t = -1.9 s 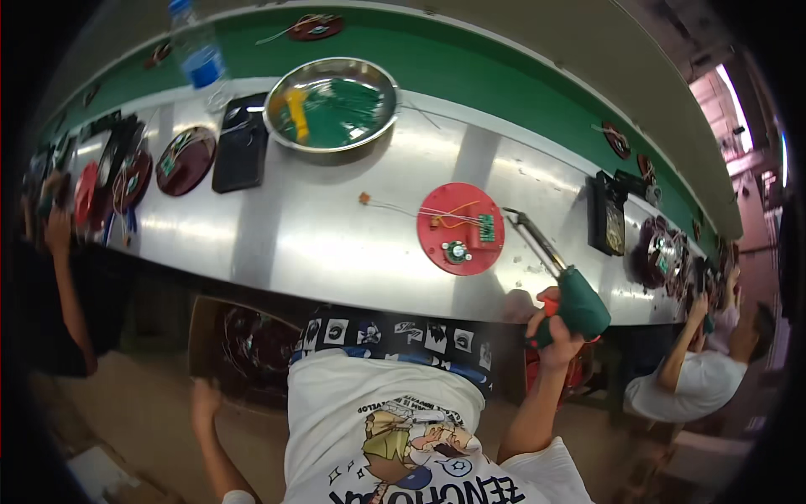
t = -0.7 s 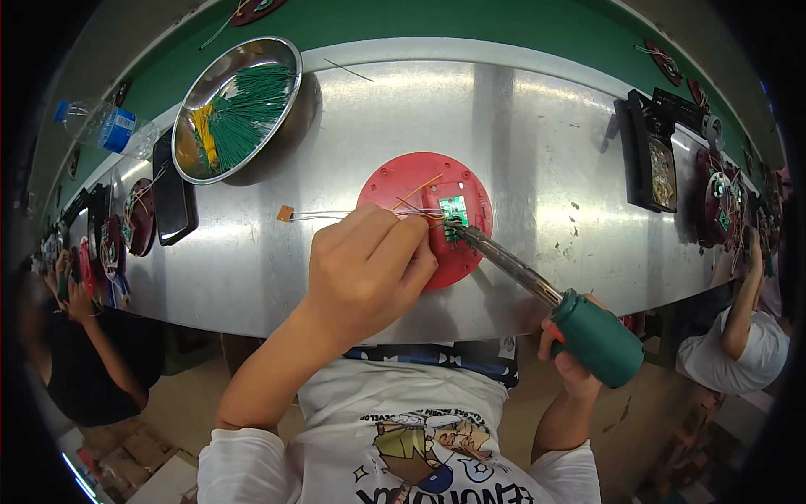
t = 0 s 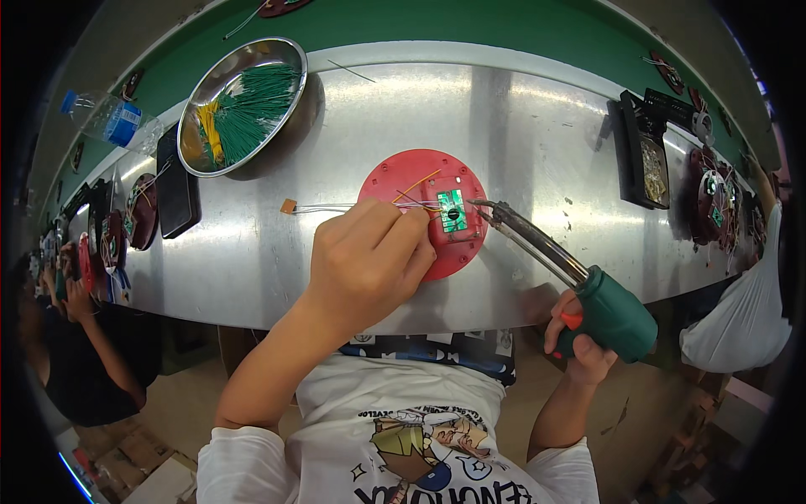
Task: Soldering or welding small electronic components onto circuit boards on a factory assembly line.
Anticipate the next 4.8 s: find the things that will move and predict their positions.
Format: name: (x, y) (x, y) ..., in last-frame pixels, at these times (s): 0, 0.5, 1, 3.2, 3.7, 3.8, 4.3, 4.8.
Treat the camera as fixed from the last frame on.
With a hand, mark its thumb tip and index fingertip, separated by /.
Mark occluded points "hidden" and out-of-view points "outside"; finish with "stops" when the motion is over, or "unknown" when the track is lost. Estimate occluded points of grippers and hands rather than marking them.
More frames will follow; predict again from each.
green soldering gun: (600, 292) (598, 288) (581, 295) (674, 264) (672, 265) (675, 271) (673, 272) (663, 271)
bright red disc with circuit board: (423, 213) (423, 213) (423, 213) (577, 59) (637, 19) stops
maroon disc with circuit board: (283, 5) (283, 5) (283, 5) (283, 5) outside (506, 49) (427, 194) (427, 194)
left hand: (416, 228)/(417, 226) (373, 211)/(377, 169) (419, 230)/(429, 216) (528, 53)/(520, 3) outside (512, 59)/(504, 32) (297, 88)/(298, 62) (288, 82)/(306, 59)
right hand: (581, 345)/(569, 297) (579, 336)/(568, 293) (561, 344)/(558, 292) (656, 277)/(642, 254) (653, 275)/(640, 258) (652, 281)/(640, 263) (652, 287)/(644, 261) (640, 295)/(630, 262)

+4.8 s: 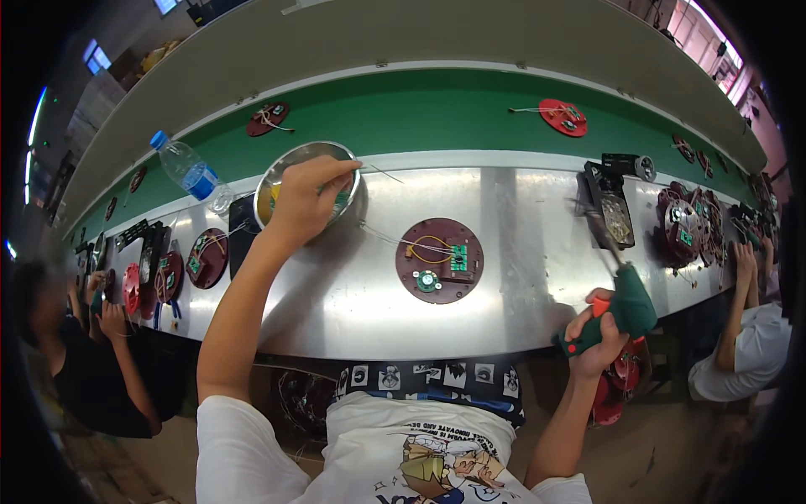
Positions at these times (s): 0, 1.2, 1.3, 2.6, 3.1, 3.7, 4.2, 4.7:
green soldering gun: (628, 290) (549, 321) (549, 322) (559, 311) (607, 287) (629, 291) stops
maroon disc with circuit board: (267, 118) (267, 118) (267, 118) (267, 118) (267, 118) (362, 97) (450, 139) (442, 275)
left hand: (345, 181)/(357, 166) (435, 273)/(436, 266) (435, 273)/(436, 266) (436, 275)/(439, 265) (434, 279)/(440, 258) (399, 92)/(375, 83) (419, 129)/(428, 122) (382, 212)/(385, 200)
right hand: (611, 314)/(601, 292) (539, 356)/(536, 322) (538, 357)/(537, 323) (551, 350)/(542, 323) (590, 320)/(582, 297) (611, 307)/(605, 292) stops

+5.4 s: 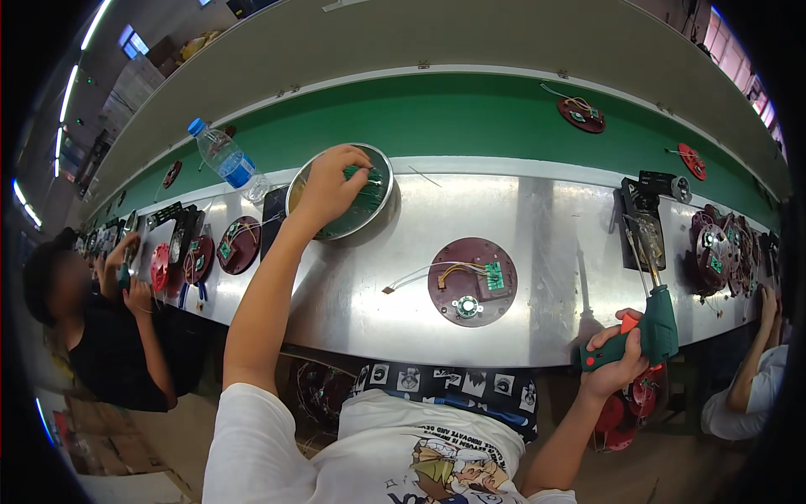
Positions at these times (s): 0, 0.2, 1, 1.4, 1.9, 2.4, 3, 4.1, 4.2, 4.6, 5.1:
green soldering gun: (657, 314) (658, 313) (582, 351) (583, 348) (599, 336) (588, 342) (588, 336) (611, 323) stops
thin green wire: hidden hidden (481, 277) (483, 278) (484, 278) (485, 278) (485, 279) (465, 287) (463, 286) (454, 289) (454, 289)
left hand: (365, 171)/(366, 167) (365, 171)/(364, 169) (470, 290)/(474, 281) (471, 292)/(474, 281) (469, 291)/(474, 280) (469, 294)/(477, 282) (467, 297)/(476, 285) (456, 296)/(457, 282) (456, 292)/(458, 278) (406, 301)/(434, 280) (430, 307)/(431, 300)
right hand: (639, 330)/(631, 311) (638, 330)/(630, 311) (560, 378)/(563, 358) (564, 377)/(566, 357) (583, 373)/(578, 344) (572, 380)/(574, 343) (578, 372)/(574, 344) (593, 357)/(597, 321) (592, 356)/(597, 318) stops

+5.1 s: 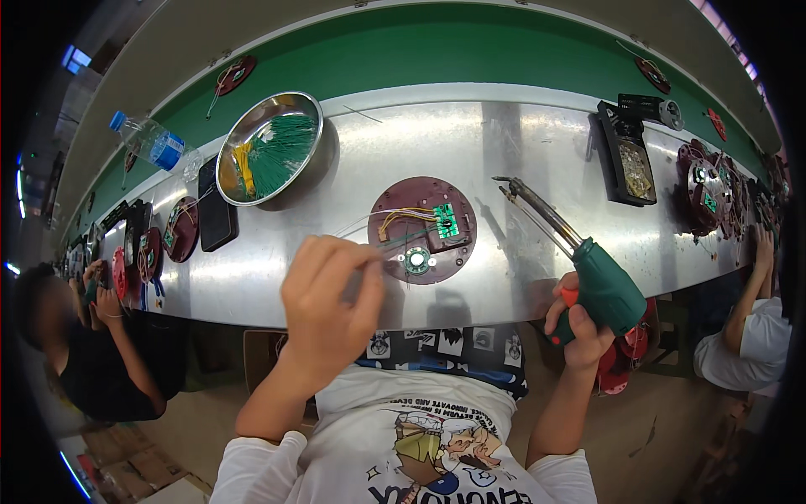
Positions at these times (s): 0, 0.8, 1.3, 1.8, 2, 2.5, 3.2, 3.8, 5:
green soldering gun: (597, 268) (602, 267) (600, 269) (604, 268) (598, 273) (671, 239) (667, 243) (632, 247) (638, 186)
maroon disc with circuit board: (422, 229) (422, 229) (422, 229) (422, 229) (422, 229) (422, 229) (444, 74) (562, 39) (562, 39)
maroon disc with circuit board: (236, 74) (236, 74) (236, 74) (236, 74) (236, 74) (236, 74) (236, 74) (318, 47) hidden
left hand: (377, 265)/(376, 256) (361, 288)/(352, 297) (349, 297)/(363, 271) (380, 334)/(380, 289) (378, 335)/(385, 308) (363, 339)/(372, 329) (443, 74)/(417, 57) (325, 41)/(309, 40) (426, 176)/(431, 166)
right hand: (575, 307)/(582, 264) (579, 307)/(584, 264) (574, 307)/(581, 266) (579, 305)/(586, 263) (577, 312)/(584, 265) (654, 265)/(640, 239) (650, 266)/(638, 245) (612, 252)/(605, 244) (615, 198)/(604, 199)

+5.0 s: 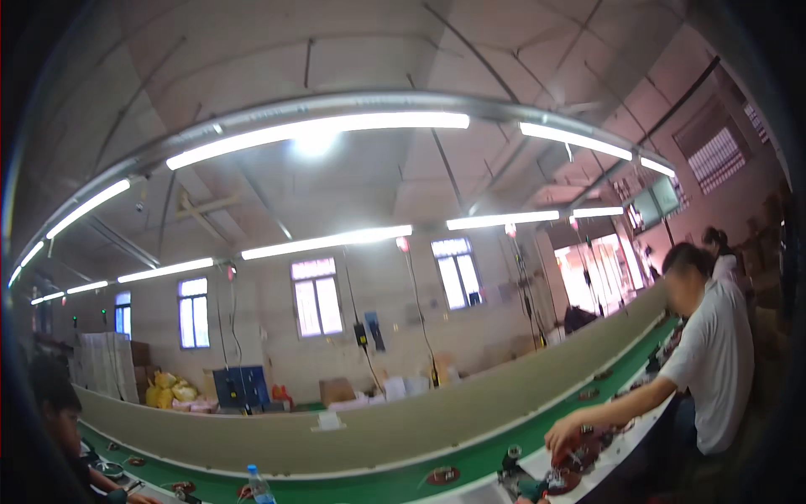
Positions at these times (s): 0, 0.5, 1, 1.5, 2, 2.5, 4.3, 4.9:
green soldering gun: (530, 488) (533, 484) (537, 481) (540, 478) (537, 495) outside outside outside
maroon disc with circuit board: hidden hidden hidden outside outside (424, 462) stops
right hand: (521, 501)/outside (508, 485)/(508, 495) (505, 486)/(510, 485) (534, 502)/(535, 499) outside outside outside outside

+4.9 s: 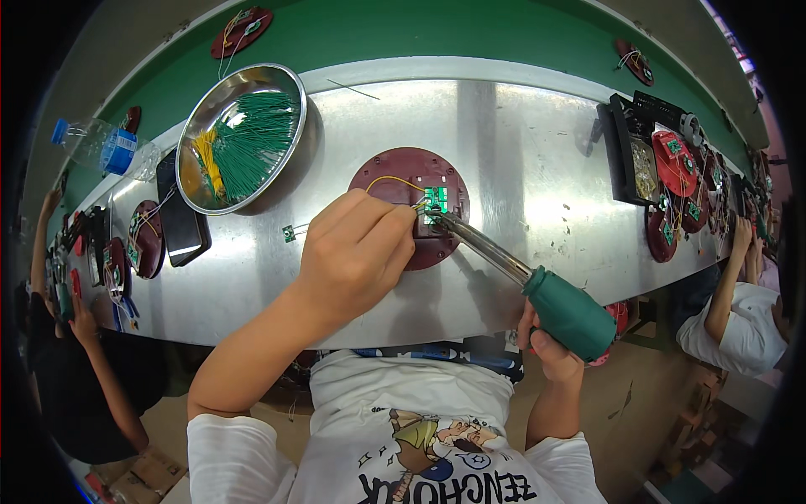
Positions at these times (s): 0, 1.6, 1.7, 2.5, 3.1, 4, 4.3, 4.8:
green soldering gun: (552, 294) (647, 275) (648, 276) (650, 272) (648, 270) (569, 305) (568, 301) (591, 294)
maroon disc with circuit board: (241, 31) (328, 13) (335, 13) (431, 226) stops
left hand: (400, 226)/(409, 215) (314, 5)/(298, 6) (319, 5)/(306, 5) (277, 135)/(282, 115) (268, 115)/(272, 103) (422, 239)/(425, 233) stops
right hand: (531, 333)/(529, 301) (624, 284)/(617, 260) (624, 285)/(617, 261) (630, 282)/(619, 254) (625, 284)/(614, 256) (548, 337)/(549, 304) (549, 334)/(548, 307) (573, 339)/(562, 298)

